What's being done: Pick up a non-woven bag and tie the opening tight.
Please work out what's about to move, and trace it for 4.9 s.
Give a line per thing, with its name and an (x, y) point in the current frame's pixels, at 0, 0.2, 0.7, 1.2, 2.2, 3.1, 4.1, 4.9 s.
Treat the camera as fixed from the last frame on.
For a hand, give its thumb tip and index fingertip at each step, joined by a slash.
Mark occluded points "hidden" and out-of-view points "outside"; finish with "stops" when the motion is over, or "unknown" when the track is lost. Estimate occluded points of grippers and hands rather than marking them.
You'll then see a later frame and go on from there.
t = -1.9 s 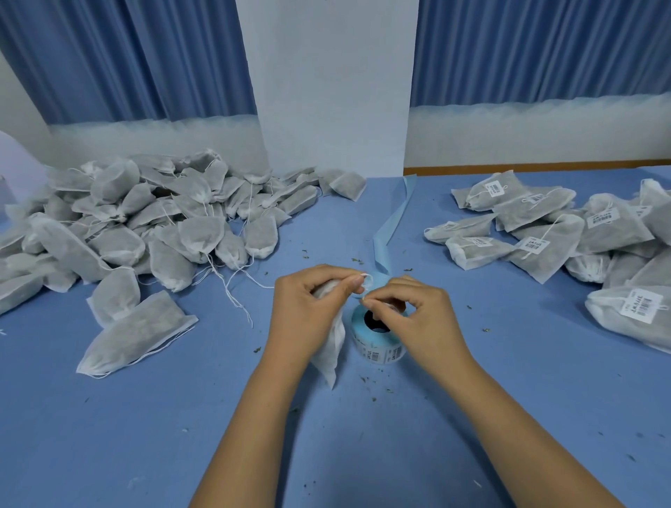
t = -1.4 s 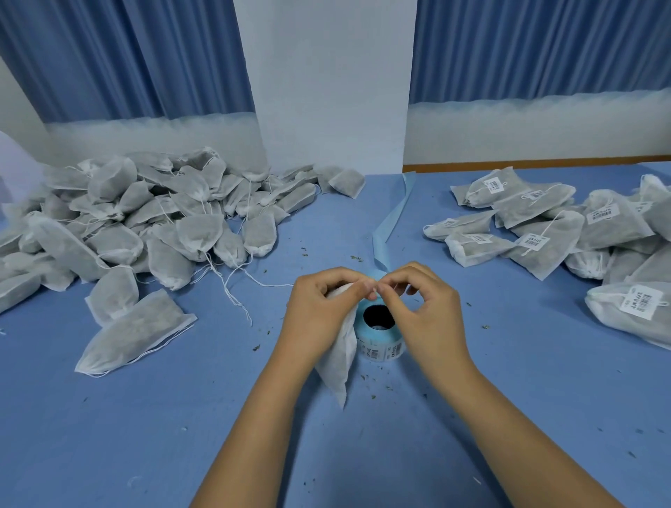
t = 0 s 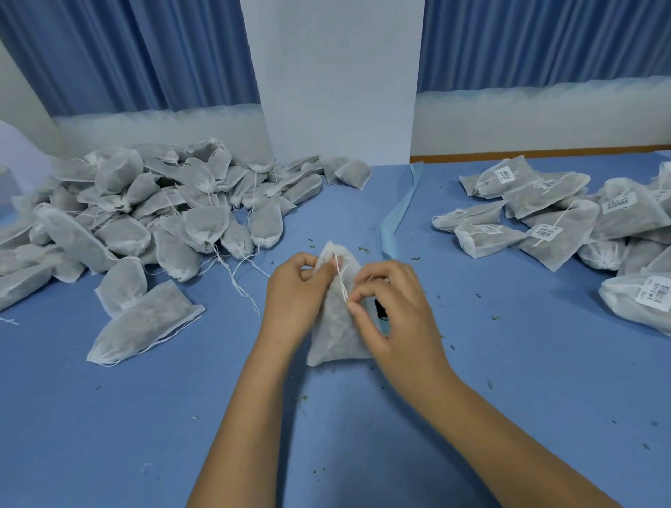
white non-woven drawstring bag: (339, 309) (352, 296) (290, 257) (332, 255) (369, 270) (338, 276) (358, 271) (379, 283)
blue roll of barcode labels: (382, 316) (382, 317) (382, 318) (371, 306) (391, 311) (393, 311) (413, 316) (413, 316)
white barcode sticker: hidden hidden hidden (358, 294) (383, 300) (350, 255) (387, 275) (398, 273)
left hand: (335, 257)/(331, 276) (338, 251)/(342, 260) (286, 256)/(290, 245) (325, 276)/(352, 272) (385, 306)/(380, 286) (336, 252)/(340, 250) (376, 274)/(378, 259) (399, 293)/(392, 243)
right hand: (352, 298)/(354, 304) (360, 299)/(358, 301) (378, 341)/(378, 318) (376, 313)/(373, 310) (388, 285)/(384, 300) (382, 317)/(396, 306) (393, 274)/(410, 287) (393, 273)/(411, 289)

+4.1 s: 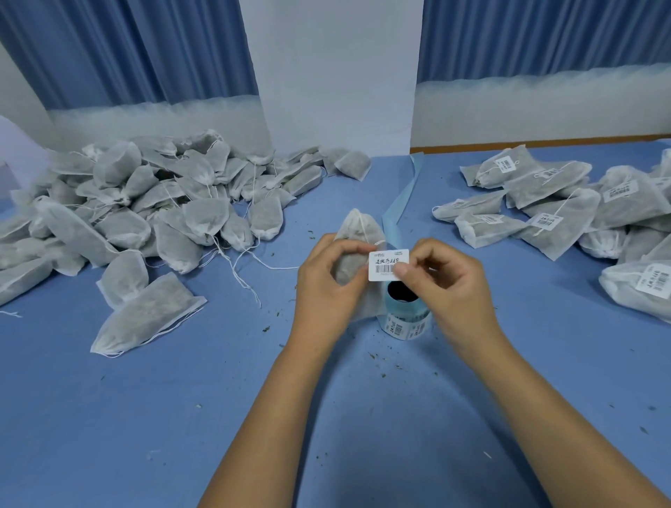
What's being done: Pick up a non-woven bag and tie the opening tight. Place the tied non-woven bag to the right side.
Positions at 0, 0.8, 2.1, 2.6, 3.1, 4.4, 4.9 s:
white non-woven drawstring bag: (359, 262) (379, 274) (471, 275) (579, 181) stops
white non-woven drawstring bag: (265, 216) (265, 216) (265, 216) (265, 216) (265, 216) (323, 272) (376, 276)
white barcode sticker: (388, 265) (398, 263) (490, 253) (538, 217) (587, 180) stops
left hand: (377, 263)/(379, 248) (399, 282)/(393, 232) (524, 257)/(520, 270) (575, 170)/(560, 193) (448, 235)/(470, 233) (340, 297)/(345, 310) (418, 259)/(415, 246)
right hand: (394, 262)/(410, 276) (393, 263)/(411, 278) (544, 262)/(530, 267) (643, 180)/(639, 178) (462, 266)/(451, 257) (349, 299)/(336, 286) (410, 234)/(401, 231)

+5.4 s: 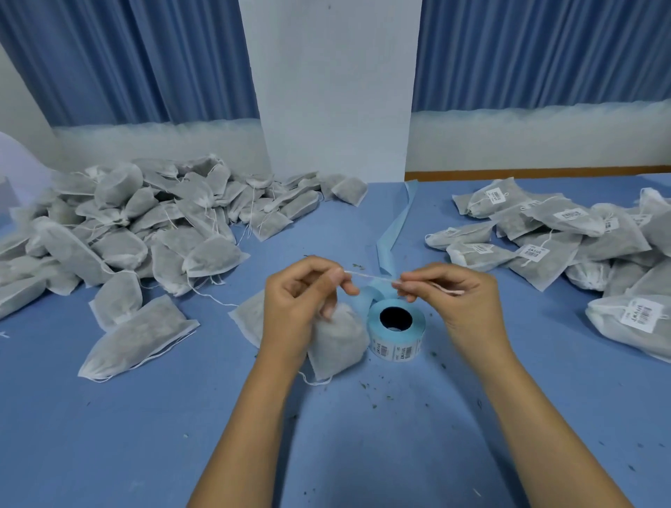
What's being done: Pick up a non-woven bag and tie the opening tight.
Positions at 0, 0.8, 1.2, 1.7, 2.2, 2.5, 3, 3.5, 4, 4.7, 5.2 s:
white non-woven drawstring bag: (335, 341) (334, 352) (336, 355) (340, 354) (333, 348) (344, 349) (335, 315) (317, 293) (347, 282) (343, 283) (325, 279)
blue roll of barcode labels: (396, 330) (396, 330) (396, 330) (396, 330) (396, 330) (396, 330) (396, 330) (394, 331) (386, 319) (388, 323) (393, 321)
white barcode sticker: hidden hidden hidden hidden hidden hidden hidden hidden (377, 304) (372, 290) (369, 279)
left hand: (340, 270)/(347, 281) (375, 293)/(380, 290) (367, 286)/(374, 289) (372, 288)/(382, 298) (366, 288)/(371, 307) (360, 302)/(352, 313) (319, 271)/(317, 294) (321, 281)/(323, 268) (360, 303)/(364, 299) (358, 294)/(361, 299) (354, 279)/(348, 265)
right hand: (401, 285)/(401, 279) (385, 295)/(384, 299) (380, 291)/(383, 289) (383, 291)/(389, 299) (448, 268)/(440, 274) (444, 262)/(440, 268) (352, 327)/(353, 333) (396, 353)/(389, 320) (381, 318)/(383, 311) (380, 317)/(389, 313) (388, 336)/(397, 329)

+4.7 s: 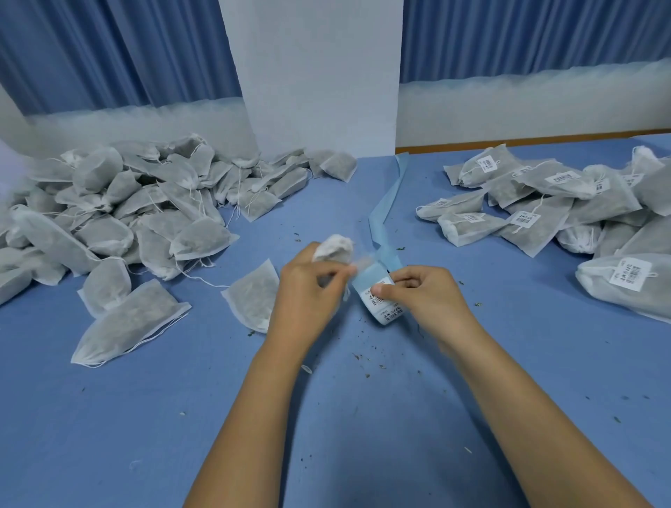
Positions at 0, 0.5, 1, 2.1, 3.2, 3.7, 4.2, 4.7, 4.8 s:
white non-woven drawstring bag: (332, 258) (313, 254) (325, 254) (360, 299) (356, 281) (412, 253) (469, 180) stops
blue roll of barcode labels: (379, 294) (385, 293) (394, 299) stops
white barcode sticker: (362, 263) (357, 251) (376, 271) (370, 285) (363, 271) (447, 250) hidden hidden hidden
left hand: (347, 267)/(351, 272) (342, 251)/(335, 237) (361, 262)/(349, 240) (382, 304)/(380, 257) (362, 257)/(356, 217) (432, 237)/(424, 237) (542, 194)/(510, 195) (403, 253)/(424, 261) (321, 279)/(352, 284)
right hand: (371, 289)/(380, 285) (379, 308)/(388, 300) (383, 254)/(380, 275) (368, 279)/(370, 263) (370, 266)/(380, 268) (453, 265)/(444, 272) (601, 199)/(595, 206) (451, 268)/(450, 271) (417, 277)/(417, 281)

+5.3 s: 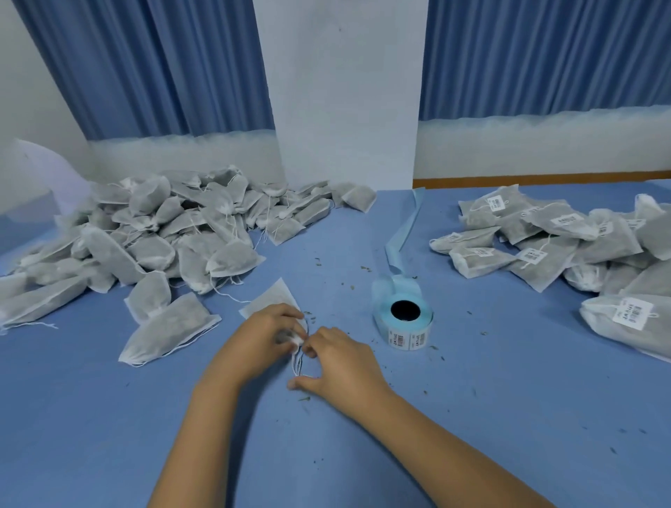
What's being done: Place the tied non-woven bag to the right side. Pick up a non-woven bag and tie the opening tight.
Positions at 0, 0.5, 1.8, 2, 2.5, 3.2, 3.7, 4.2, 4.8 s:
white non-woven drawstring bag: (274, 308) (304, 325) (328, 334) (337, 334) (349, 328) (358, 330) (352, 330) (352, 324) (355, 325)
left hand: (288, 346)/(308, 342) (323, 318)/(326, 328) (347, 276)/(359, 269) (370, 304)/(377, 302) (376, 290)/(382, 294) (385, 292)/(390, 300) (380, 294)/(385, 301) (374, 291)/(379, 291) (381, 297)/(386, 301)
right hand: (288, 377)/(301, 347) (338, 310)/(337, 315) (381, 306)/(368, 300) (392, 300)/(383, 296) (387, 307)/(382, 310) (386, 298)/(395, 295) (398, 298)/(393, 297) (382, 305)/(380, 307) (388, 298)/(386, 302)

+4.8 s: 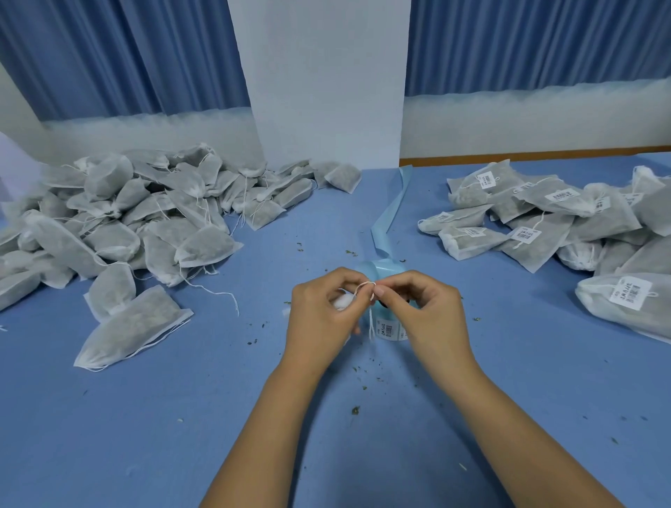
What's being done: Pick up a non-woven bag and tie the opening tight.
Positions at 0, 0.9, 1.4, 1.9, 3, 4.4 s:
white non-woven drawstring bag: (340, 316) (333, 337) (316, 337) (325, 310) (360, 276) (355, 264)
white barcode sticker: hidden hidden hidden hidden (374, 312) (383, 286)
left hand: (367, 285)/(372, 291) (364, 285)/(371, 295) (362, 295)/(367, 305) (306, 264)/(311, 277) (362, 301)/(369, 296) (364, 283)/(365, 274)
right hand: (375, 286)/(373, 290) (373, 288)/(375, 290) (434, 258)/(425, 266) (344, 310)/(343, 320) (390, 317)/(387, 302) (399, 264)/(380, 298)

